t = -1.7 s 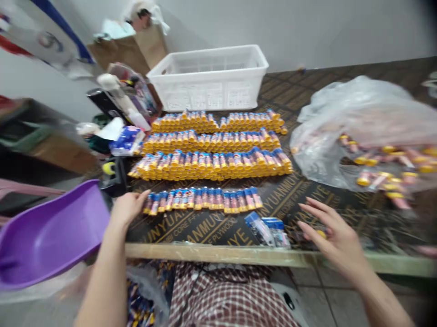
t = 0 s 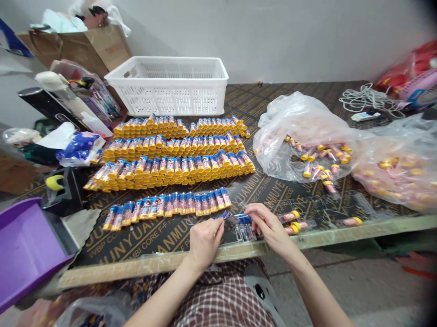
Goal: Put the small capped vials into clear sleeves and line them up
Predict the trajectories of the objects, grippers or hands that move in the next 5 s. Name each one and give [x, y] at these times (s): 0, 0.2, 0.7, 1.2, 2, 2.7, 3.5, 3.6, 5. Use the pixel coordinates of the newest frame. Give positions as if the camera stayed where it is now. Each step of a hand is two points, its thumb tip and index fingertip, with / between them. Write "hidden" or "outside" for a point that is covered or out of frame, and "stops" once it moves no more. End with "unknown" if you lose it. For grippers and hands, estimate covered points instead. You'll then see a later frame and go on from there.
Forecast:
pink vial with yellow cap: [251, 213] [241, 208] [247, 211] [256, 209] [231, 216] [235, 231] [233, 196] stops
clear sleeve with blue band: [224, 216] [229, 217] [231, 218] [225, 215] [220, 207] [234, 226] [232, 194] stops
pink vial with yellow cap: [290, 217] [290, 217] [290, 217] [290, 217] [290, 217] [290, 217] [290, 217] [287, 217] [249, 215]
clear sleeve with blue band: hidden hidden hidden hidden hidden hidden [227, 228] [227, 223] [221, 205]
left hand: [222, 224]/[226, 223] [224, 225]/[228, 223] [229, 220]/[226, 224] [223, 214]/[219, 215] [216, 198]/[214, 205] [240, 224]/[239, 219] [221, 223]/[221, 228] [226, 224]/[223, 227] [215, 199]/[213, 204]
right hand: [252, 213]/[245, 214] [240, 217]/[236, 216] [242, 219]/[238, 219] [260, 215]/[257, 209] [246, 233]/[236, 220] [242, 244]/[235, 207] [243, 205]/[233, 181] [267, 208]/[257, 192] [255, 227]/[253, 213]

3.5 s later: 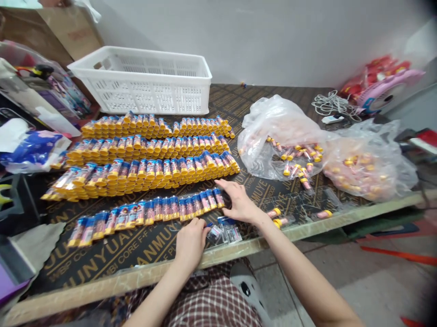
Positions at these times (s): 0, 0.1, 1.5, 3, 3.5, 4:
pink vial with yellow cap: [273, 213] [270, 214] [233, 217] [233, 199] [230, 196] [230, 196]
clear sleeve with blue band: [214, 232] [212, 226] [204, 209] [232, 196] [229, 193] [229, 193]
pink vial with yellow cap: [276, 224] [276, 224] [276, 224] [276, 224] [276, 224] [267, 222]
left hand: [208, 227]/[208, 231] [212, 227]/[210, 230] [199, 203]/[199, 208] [218, 227]/[212, 226] [212, 227]/[211, 227] [211, 227]/[214, 229]
right hand: [229, 207]/[218, 182] [252, 208]/[242, 193] [241, 229]/[238, 214] [236, 211]/[231, 184] [265, 213]/[255, 202] [266, 223]/[265, 225]

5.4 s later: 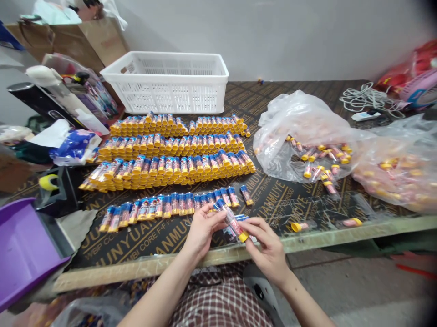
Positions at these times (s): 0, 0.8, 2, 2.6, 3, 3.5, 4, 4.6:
pink vial with yellow cap: [236, 227] [241, 236] [246, 195] stops
clear sleeve with blue band: [225, 212] [238, 230] [246, 192] stops
pink vial with yellow cap: [299, 226] [299, 226] [293, 223] [257, 218] [243, 214] [233, 220] [234, 235] [231, 237]
clear sleeve with blue band: hidden hidden [227, 222] [223, 227] [217, 206] [217, 209] [232, 227] [229, 231]
left hand: [228, 212]/[223, 207] [244, 230]/[240, 230] [232, 225]/[227, 222] [219, 227]/[223, 227] [214, 201]/[211, 205] [212, 200]/[213, 207] [237, 226]/[234, 224] [240, 233]/[237, 230]
right hand: [249, 238]/[239, 223] [248, 248]/[243, 209] [299, 225]/[289, 219] [260, 222]/[255, 217] [254, 229]/[251, 219] [246, 236]/[240, 225] [243, 244]/[239, 211] [240, 248]/[240, 212]

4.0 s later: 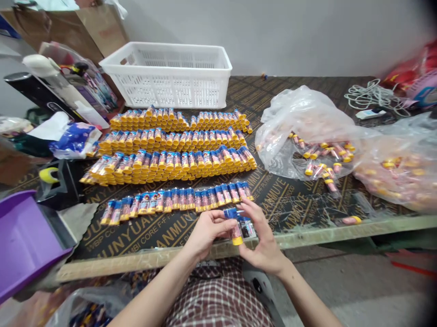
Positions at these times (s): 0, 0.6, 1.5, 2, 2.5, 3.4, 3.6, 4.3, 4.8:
pink vial with yellow cap: [235, 230] [232, 233] [94, 216] hidden hidden [88, 210] stops
clear sleeve with blue band: [233, 223] [229, 226] [97, 211] hidden hidden [90, 207] stops
left hand: [238, 222]/[234, 220] [241, 228]/[237, 226] [103, 204]/[100, 210] [130, 217]/[126, 197] [128, 219]/[123, 198] [191, 235]/[192, 201] [194, 227]/[194, 200] [224, 224]/[225, 225] [224, 221]/[226, 219]

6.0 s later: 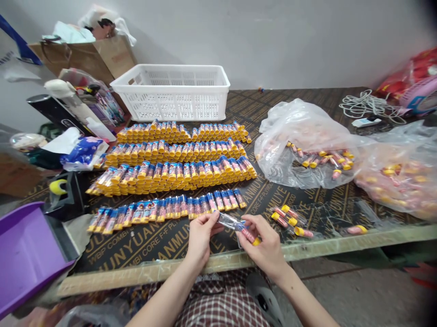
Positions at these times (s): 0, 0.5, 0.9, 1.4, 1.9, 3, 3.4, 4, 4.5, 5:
pink vial with yellow cap: [250, 237] [229, 228] [233, 238] [231, 237] [241, 200] [239, 197] stops
clear sleeve with blue band: [230, 222] [219, 215] [231, 230] [229, 230] [241, 197] [237, 194] stops
pink vial with yellow cap: [279, 220] [279, 220] [279, 220] [279, 220] hidden [275, 221] [271, 216] [252, 221] [241, 225] [241, 231]
clear sleeve with blue band: hidden hidden hidden hidden hidden [241, 227] [238, 226] [228, 210] [228, 214] [235, 220]
left hand: [220, 211]/[221, 218] [225, 215]/[219, 210] [235, 227]/[234, 228] [234, 229]/[230, 233] [231, 223]/[229, 223] [239, 227]/[238, 229] [235, 229]/[236, 231] [224, 203]/[222, 207] [224, 203]/[221, 207] [241, 220]/[238, 217]
right hand: [241, 233]/[241, 221] [240, 241]/[235, 232] [239, 249]/[231, 214] [237, 250]/[231, 213] [245, 212]/[239, 186] [276, 224]/[270, 217] [272, 216]/[268, 209] [262, 237]/[261, 226] [252, 240]/[248, 229] [254, 242]/[251, 219]

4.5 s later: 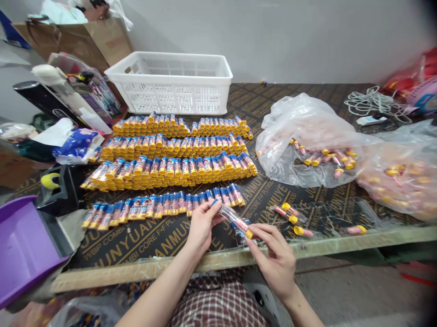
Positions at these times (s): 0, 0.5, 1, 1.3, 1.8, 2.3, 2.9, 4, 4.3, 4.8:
pink vial with yellow cap: [241, 225] [240, 232] [245, 241] [247, 237] [247, 235] [246, 236] [246, 236] hidden hidden hidden
clear sleeve with blue band: [227, 213] [234, 220] [244, 233] [245, 229] [246, 227] [244, 228] [244, 229] hidden hidden hidden
pink vial with yellow cap: [290, 210] [290, 210] [290, 210] [290, 210] [290, 210] [290, 210] [290, 210] [277, 216] [282, 209] [289, 217]
left hand: [223, 201]/[220, 205] [241, 220]/[238, 216] [254, 242]/[249, 235] [254, 233]/[249, 233] [255, 235]/[247, 233] [251, 227]/[245, 230] [251, 226]/[245, 228] [237, 223]/[235, 226] [235, 225]/[235, 228] [237, 228]/[235, 231]
right hand: [252, 240]/[248, 229] [253, 242]/[252, 219] [251, 254]/[248, 214] [252, 252]/[251, 212] [251, 251]/[252, 210] [253, 252]/[250, 210] [250, 251]/[248, 210] [274, 216]/[273, 216] [281, 211]/[282, 196] [283, 217]/[288, 212]

